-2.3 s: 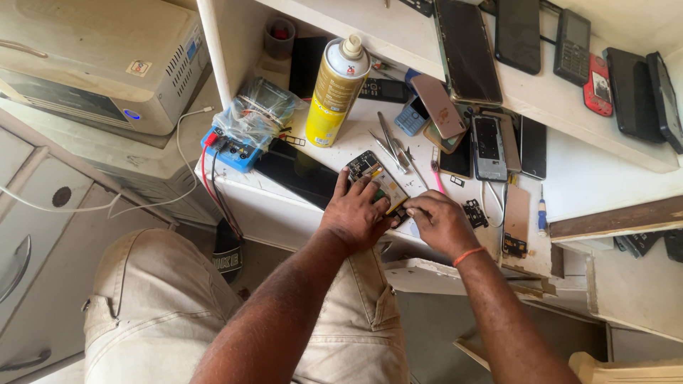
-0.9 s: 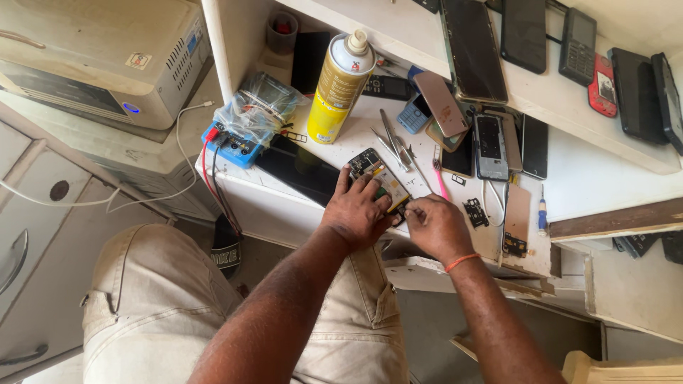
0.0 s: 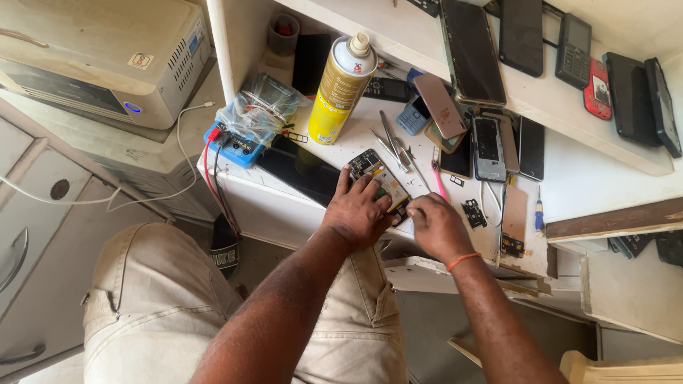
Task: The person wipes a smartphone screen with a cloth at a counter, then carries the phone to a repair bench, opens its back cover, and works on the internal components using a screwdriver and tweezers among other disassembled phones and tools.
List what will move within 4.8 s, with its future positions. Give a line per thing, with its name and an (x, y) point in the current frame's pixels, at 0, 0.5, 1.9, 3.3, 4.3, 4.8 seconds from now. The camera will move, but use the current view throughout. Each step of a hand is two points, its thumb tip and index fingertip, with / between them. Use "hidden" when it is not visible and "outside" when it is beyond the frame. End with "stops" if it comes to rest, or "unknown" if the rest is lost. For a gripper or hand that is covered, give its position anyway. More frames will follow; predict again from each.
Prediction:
silver precision screwdriver: (390, 150) (390, 150) (390, 150) (390, 152) (439, 162) (454, 194)
right hand: (411, 212)/(411, 210) (406, 212)/(406, 210) (407, 208)/(408, 207) (408, 174)/(410, 166) (462, 162)/(462, 163) (463, 184)/(467, 181)

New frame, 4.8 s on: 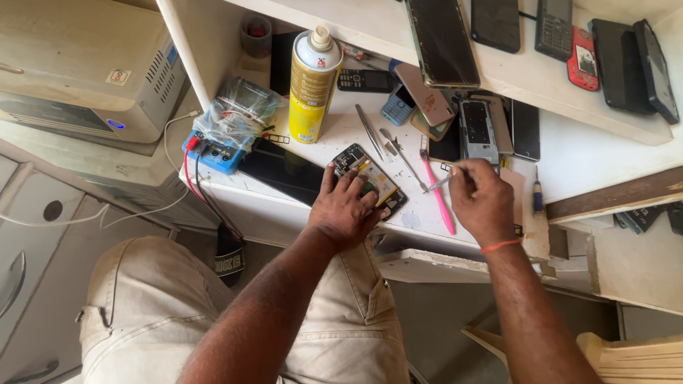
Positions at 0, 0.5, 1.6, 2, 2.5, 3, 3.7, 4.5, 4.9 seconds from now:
silver precision screwdriver: (441, 182) (451, 178) (430, 189) (429, 189) (429, 189) (426, 188) (415, 185) stops
right hand: (452, 171)/(456, 168) (434, 182)/(483, 154) (409, 192)/(454, 168) (409, 191)/(451, 168) (409, 192)/(451, 168) (407, 192)/(446, 167) (403, 191)/(428, 161) (400, 186)/(410, 176) (402, 189)/(408, 180)

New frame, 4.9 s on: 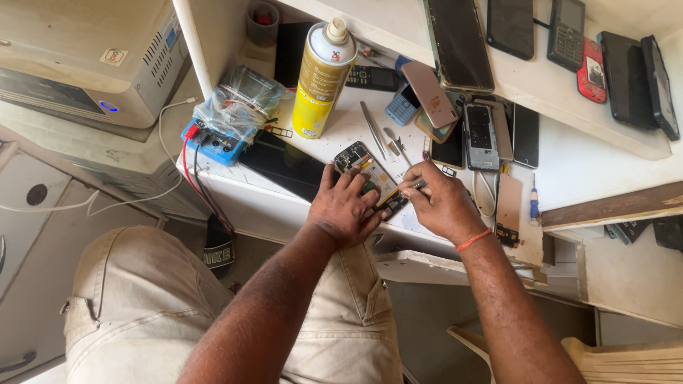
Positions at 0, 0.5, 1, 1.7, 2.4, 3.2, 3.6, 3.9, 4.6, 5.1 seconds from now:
silver precision screwdriver: (413, 186) (418, 186) (409, 186) (414, 187) (415, 187) (424, 189) (441, 186) (436, 187) (430, 184) (440, 187)
left hand: (384, 217)/(374, 195) (382, 216)/(373, 194) (382, 217)/(374, 195) (371, 204)/(368, 180) stops
right hand: (403, 190)/(409, 181) (401, 189)/(417, 179) (398, 186)/(411, 175) (402, 186)/(414, 171) (403, 188)/(414, 173) (416, 190)/(440, 162) (433, 185)/(466, 172) (424, 187)/(451, 178) (422, 185)/(448, 175) (430, 187)/(460, 178)

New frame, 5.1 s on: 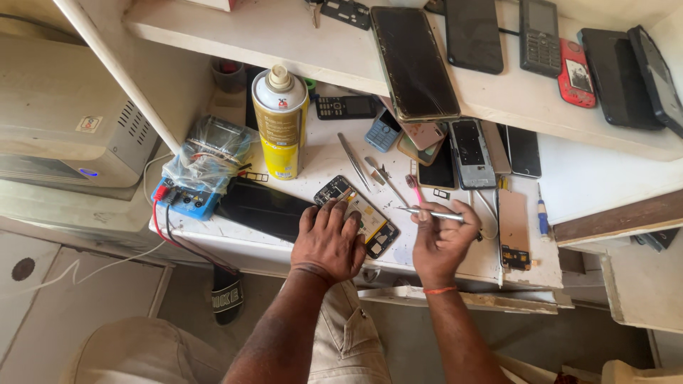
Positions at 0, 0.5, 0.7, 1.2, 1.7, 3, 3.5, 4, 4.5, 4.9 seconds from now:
silver precision screwdriver: (433, 213) (428, 232) (425, 235) (418, 233) hidden (419, 233) (414, 233) (403, 231) (395, 221) (393, 220)
right hand: (422, 214)/(453, 202) (422, 232)/(455, 213) (420, 236)/(450, 216) (412, 236)/(439, 213) unknown

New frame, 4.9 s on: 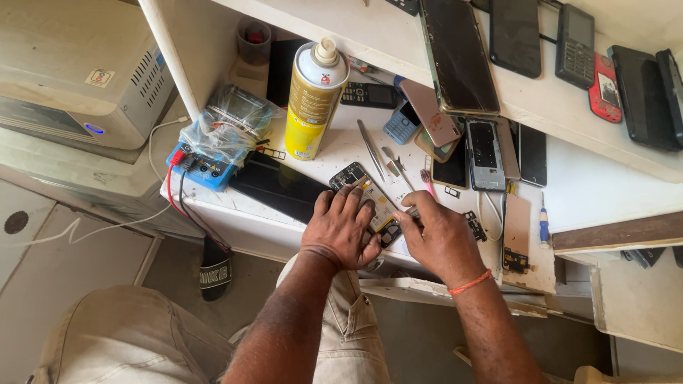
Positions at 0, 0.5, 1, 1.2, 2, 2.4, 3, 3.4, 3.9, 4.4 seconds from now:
silver precision screwdriver: (407, 212) (404, 215) (409, 210) (408, 207) (409, 211) (409, 213) (413, 215) (416, 214) (419, 213) (423, 215)
right hand: (397, 216)/(409, 202) (397, 219)/(406, 208) (400, 215)/(412, 183) (396, 213)/(413, 186) (401, 216)/(409, 180) (401, 218)/(409, 183) (403, 218)/(411, 184) (410, 219)/(416, 184) (415, 217)/(420, 187) (424, 214)/(441, 186)

